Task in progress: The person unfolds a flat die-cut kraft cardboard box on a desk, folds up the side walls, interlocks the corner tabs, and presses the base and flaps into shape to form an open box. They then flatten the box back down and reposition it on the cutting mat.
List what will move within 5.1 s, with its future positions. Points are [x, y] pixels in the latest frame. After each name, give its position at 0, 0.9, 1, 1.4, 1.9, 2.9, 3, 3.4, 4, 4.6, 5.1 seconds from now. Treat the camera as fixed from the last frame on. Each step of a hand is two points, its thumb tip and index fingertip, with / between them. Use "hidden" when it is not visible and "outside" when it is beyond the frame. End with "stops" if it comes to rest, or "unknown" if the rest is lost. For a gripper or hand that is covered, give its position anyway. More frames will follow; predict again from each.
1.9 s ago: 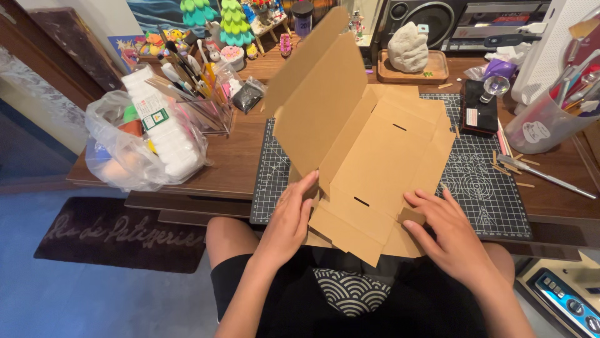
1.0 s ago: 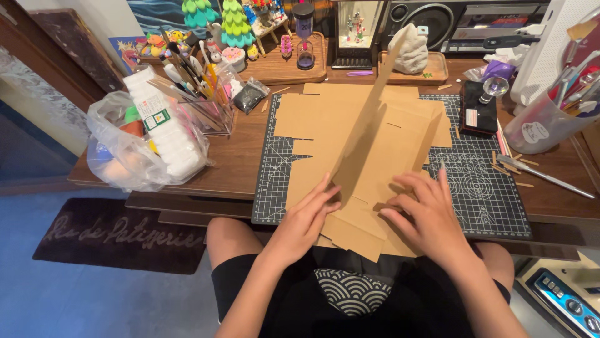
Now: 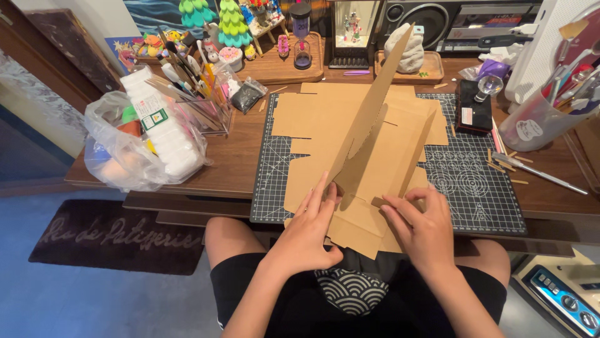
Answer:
folding kraft cardboard mailer box: [375, 155] [376, 155] [376, 156] [376, 154] [375, 150] [371, 144] [371, 145] [356, 142] stops
left hand: [336, 250]/[332, 184] [359, 271]/[331, 182] [355, 267]/[333, 179] [327, 231]/[327, 179] [322, 191]/[326, 174] [331, 187]/[323, 168] [331, 187]/[323, 169] [328, 194]/[324, 182] [328, 195]/[322, 180] [322, 190]/[320, 176] [321, 189]/[319, 177]
right hand: [386, 210]/[390, 197] [372, 269]/[387, 188] [374, 263]/[386, 187] [379, 246]/[386, 189] [384, 225]/[383, 194] [396, 204]/[403, 194] [395, 205]/[404, 192] [400, 199]/[414, 183] [402, 191]/[405, 181] [399, 196]/[407, 173] [398, 195]/[404, 180]

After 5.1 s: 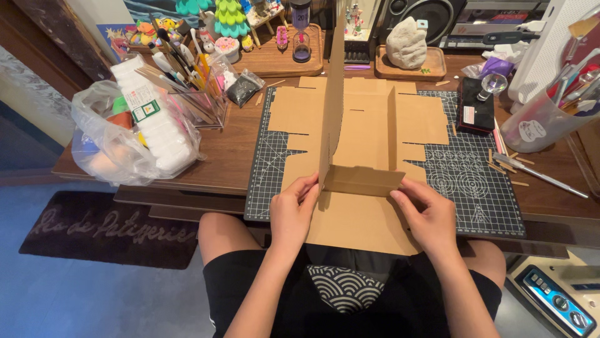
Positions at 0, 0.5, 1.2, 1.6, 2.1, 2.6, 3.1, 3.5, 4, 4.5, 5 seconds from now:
left hand: [317, 186]/[316, 174] [318, 185]/[316, 173] [335, 177]/[318, 165] [337, 171]/[321, 163] [339, 170]/[320, 160] [349, 172]/[319, 160] [348, 168]/[320, 158] [360, 252]/[350, 230] [356, 187]/[359, 178] [354, 187]/[359, 175] [360, 187]/[359, 179]
right hand: [395, 194]/[402, 178] [394, 193]/[398, 171] [388, 178]/[399, 164] [379, 197]/[387, 171] [382, 187]/[391, 168] [382, 188]/[384, 179] [367, 194]/[379, 184] [369, 195]/[380, 185] [373, 192]/[379, 180] [366, 194]/[374, 181] [368, 193]/[375, 181]

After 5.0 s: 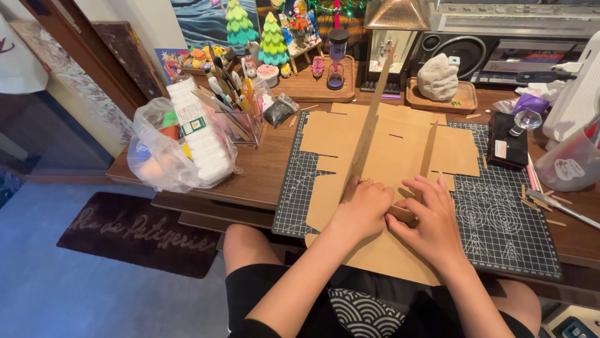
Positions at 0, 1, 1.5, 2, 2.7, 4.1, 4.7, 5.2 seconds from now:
left hand: [383, 212]/[383, 204] [381, 213]/[379, 205] [362, 219]/[367, 213] [340, 198]/[351, 184] [364, 223]/[352, 166] [359, 220]/[335, 182] stops
right hand: [391, 218]/[399, 208] [390, 220]/[400, 202] [401, 216]/[402, 199] [389, 214]/[402, 200] [358, 187]/[354, 184] [345, 189]/[352, 182] [345, 189]/[365, 201] [346, 190]/[359, 196]

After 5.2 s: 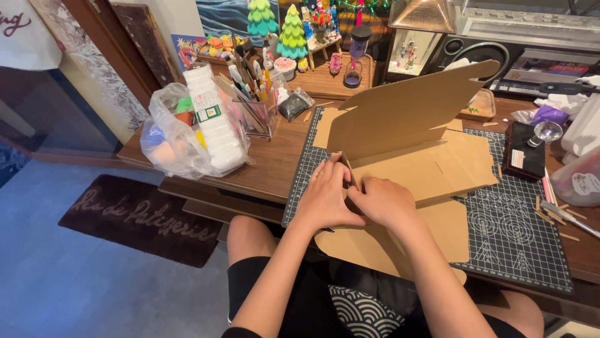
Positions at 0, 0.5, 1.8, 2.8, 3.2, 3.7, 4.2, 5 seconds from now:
left hand: [365, 221]/[344, 181] [365, 220]/[345, 181] [370, 222]/[347, 181] [363, 221]/[346, 180] [367, 221]/[347, 181] [359, 211]/[342, 177] [347, 190]/[337, 171] [343, 173]/[338, 160]
right hand: [354, 190]/[366, 196] [353, 189]/[366, 204] [354, 190]/[372, 206] [353, 187]/[368, 206] [402, 184]/[409, 193] [455, 178]/[449, 196] [444, 183]/[439, 196] [483, 168]/[463, 166]

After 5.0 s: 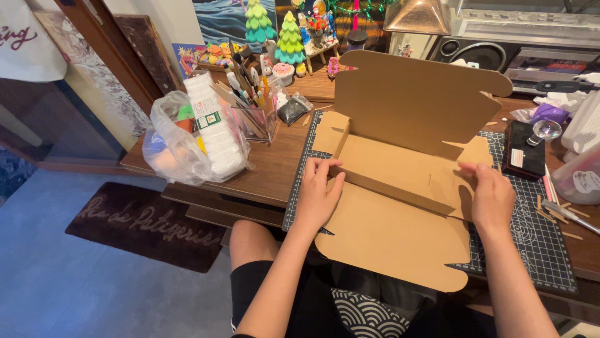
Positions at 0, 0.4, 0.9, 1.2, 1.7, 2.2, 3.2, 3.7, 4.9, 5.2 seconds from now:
folding kraft cardboard mailer box: [400, 154] [401, 155] [401, 157] [410, 161] stops
left hand: [343, 176]/[339, 163] [348, 177]/[331, 152] [363, 193]/[349, 154] [361, 190]/[354, 170] [359, 198]/[368, 174] stops
right hand: [485, 168]/[464, 167] [457, 176]/[447, 189] [411, 229]/[408, 215] [387, 244]/[391, 216] [385, 243]/[394, 209] [370, 221]/[387, 207] [377, 179]/[393, 174] [382, 192]/[395, 187] [379, 179]/[396, 190] [379, 186]/[396, 190]

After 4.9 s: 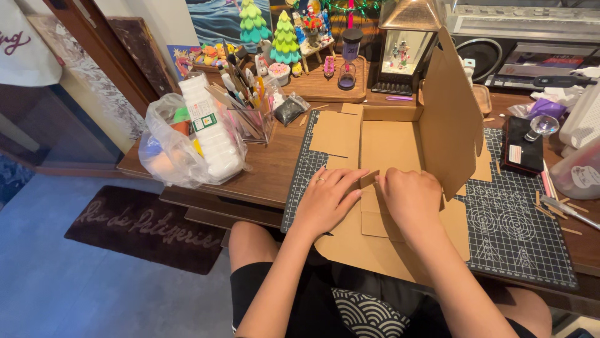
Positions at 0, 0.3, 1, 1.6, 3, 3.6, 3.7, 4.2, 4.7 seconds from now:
folding kraft cardboard mailer box: [410, 156] [409, 156] [410, 156] [409, 157] [378, 143] [374, 145] stops
right hand: [378, 178]/[395, 188] [378, 184]/[395, 188] [380, 189]/[393, 203] [380, 223]/[388, 206] [419, 187]/[411, 182] [417, 181]/[439, 142] [417, 182]/[436, 142] [416, 180]/[408, 153] [401, 172]/[412, 155]

